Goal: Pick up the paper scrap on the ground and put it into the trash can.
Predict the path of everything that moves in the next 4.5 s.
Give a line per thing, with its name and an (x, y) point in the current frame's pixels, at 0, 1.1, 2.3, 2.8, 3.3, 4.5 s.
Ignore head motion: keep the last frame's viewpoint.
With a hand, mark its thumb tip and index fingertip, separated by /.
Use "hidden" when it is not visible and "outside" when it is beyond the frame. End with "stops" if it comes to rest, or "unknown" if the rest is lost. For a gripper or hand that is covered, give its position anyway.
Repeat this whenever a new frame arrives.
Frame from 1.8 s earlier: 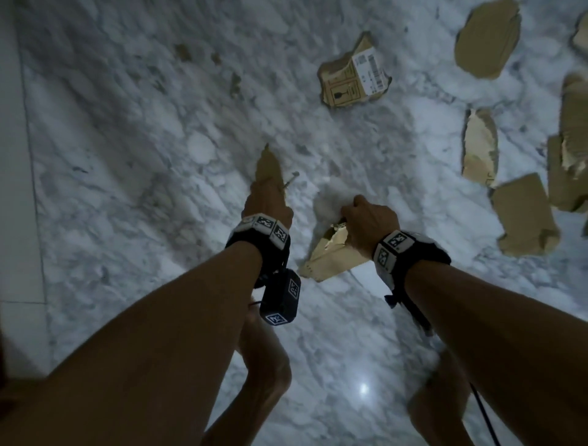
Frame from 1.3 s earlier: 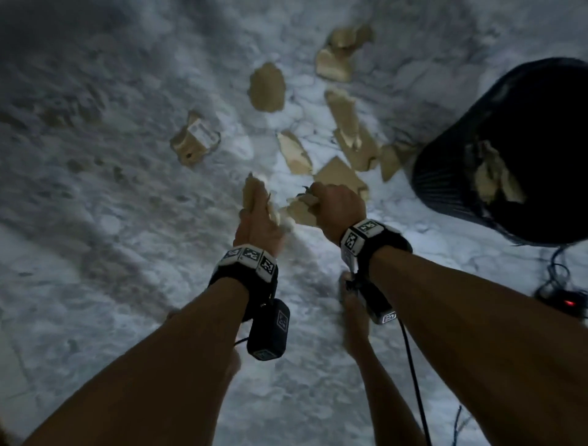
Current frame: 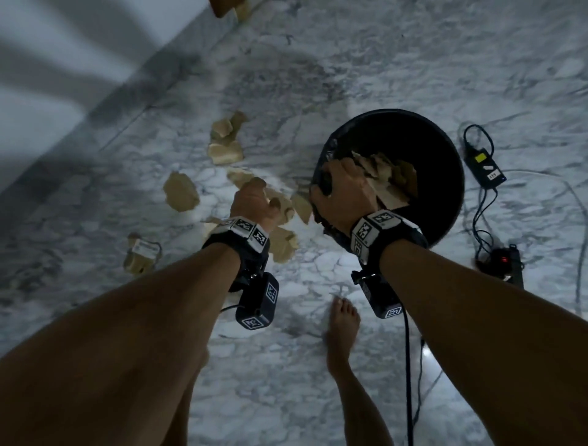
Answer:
cardboard scrap with barcode label: (142, 255) (148, 247) (213, 196) (280, 254) (280, 263) (412, 168)
oval cardboard scrap: (181, 191) (181, 191) (219, 214) hidden hidden hidden
long corrugated cardboard scrap: (241, 177) (241, 177) (256, 185) (294, 198) (296, 204) hidden
small pointed cardboard scrap: (301, 206) (301, 206) (301, 206) (301, 206) (309, 197) hidden
left hand: (276, 199)/(264, 184) (161, 254)/(128, 250) (213, 197)/(202, 193) (271, 253)/(275, 244) (271, 257)/(276, 248) (413, 161)/(428, 106)
right hand: (314, 188)/(326, 176) (218, 239)/(218, 219) (257, 198)/(269, 179) (296, 210)/(312, 200) (293, 216)/(318, 201) (437, 177)/(443, 185)

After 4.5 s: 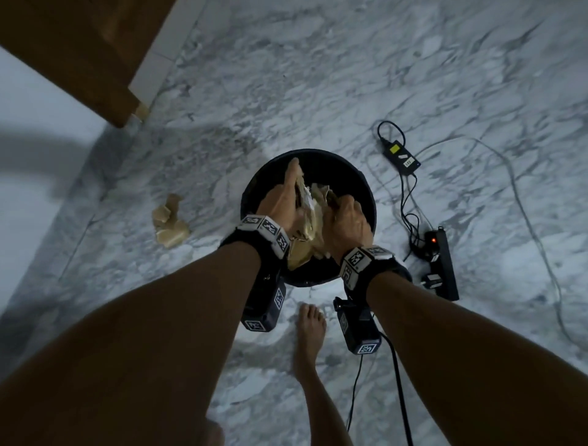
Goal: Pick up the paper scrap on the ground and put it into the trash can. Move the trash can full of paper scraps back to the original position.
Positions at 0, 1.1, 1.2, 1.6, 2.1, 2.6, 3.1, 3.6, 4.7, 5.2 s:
black trash can: (309, 213) (309, 213) (309, 213) (309, 213) (309, 213) (309, 213) (309, 213) (309, 218) outside hidden
flat angular cardboard scrap: (216, 280) (216, 280) (209, 283) (209, 282) (192, 251) (215, 187) outside outside stops
bunch of curled cardboard scraps: (170, 223) (170, 223) (170, 223) (189, 223) (186, 238) (211, 153) (309, 193) hidden hidden hidden
left hand: (302, 202)/(293, 156) (185, 245)/(162, 222) (188, 243)/(163, 214) (190, 246)/(182, 227) (172, 257)/(177, 243) (195, 181)/(197, 164) (314, 212)/(308, 185) (268, 204)/(243, 174) unknown
right hand: (327, 207)/(338, 208) (216, 300)/(226, 271) (213, 294)/(228, 269) (219, 288)/(226, 270) (204, 257)/(205, 246) (224, 194)/(229, 191) (319, 207)/(329, 201) (360, 217)/(378, 215) unknown

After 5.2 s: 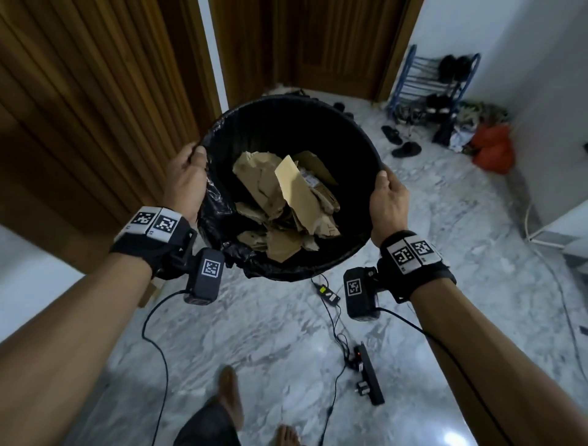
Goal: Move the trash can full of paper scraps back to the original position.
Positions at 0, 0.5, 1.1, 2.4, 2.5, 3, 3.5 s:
black trash can: (288, 187) (295, 113) (329, 70) (482, 63) (491, 67) (528, 100) (507, 167)
left hand: (202, 146)/(211, 143) (224, 50)/(235, 60) (284, 14)/(292, 20) (474, 12)/(474, 19) (487, 15)/(488, 23) (533, 51)/(531, 59) (521, 127)/(522, 132)
right hand: (381, 171)/(374, 163) (371, 83)/(368, 85) (386, 44)/(386, 50) (528, 46)/(527, 50) (541, 49)/(539, 54) (579, 85)/(577, 87) (542, 167)/(543, 170)

